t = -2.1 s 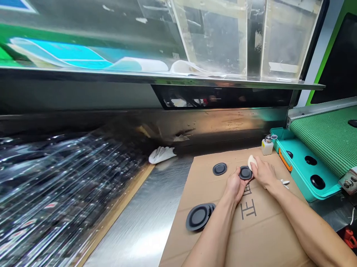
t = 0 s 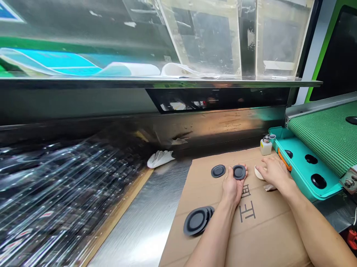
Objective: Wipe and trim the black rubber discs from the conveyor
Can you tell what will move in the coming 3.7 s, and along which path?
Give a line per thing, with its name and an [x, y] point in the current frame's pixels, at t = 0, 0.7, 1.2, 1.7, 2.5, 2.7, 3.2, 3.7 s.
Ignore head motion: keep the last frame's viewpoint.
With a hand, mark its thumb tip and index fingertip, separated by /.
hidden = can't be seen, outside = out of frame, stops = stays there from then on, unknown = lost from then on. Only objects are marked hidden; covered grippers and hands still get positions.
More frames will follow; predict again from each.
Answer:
black rubber disc: [239, 172] [241, 171] [236, 171] [239, 172] [248, 182] [249, 181] [249, 182] [242, 177]
left hand: [231, 167]/[238, 165] [229, 167]/[239, 165] [230, 166]/[236, 164] [229, 165]/[242, 164] [247, 167]/[252, 183] [249, 168]/[252, 185] [250, 169]/[253, 184] [238, 168]/[247, 172]

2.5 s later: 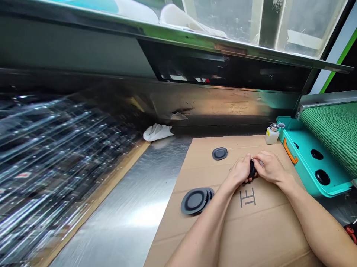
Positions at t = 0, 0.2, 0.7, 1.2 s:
black rubber disc: [252, 169] [253, 168] [253, 170] [245, 163]
left hand: [253, 153]/[256, 170] [255, 155]/[256, 173] [255, 156]/[257, 172] [243, 154]/[252, 158]

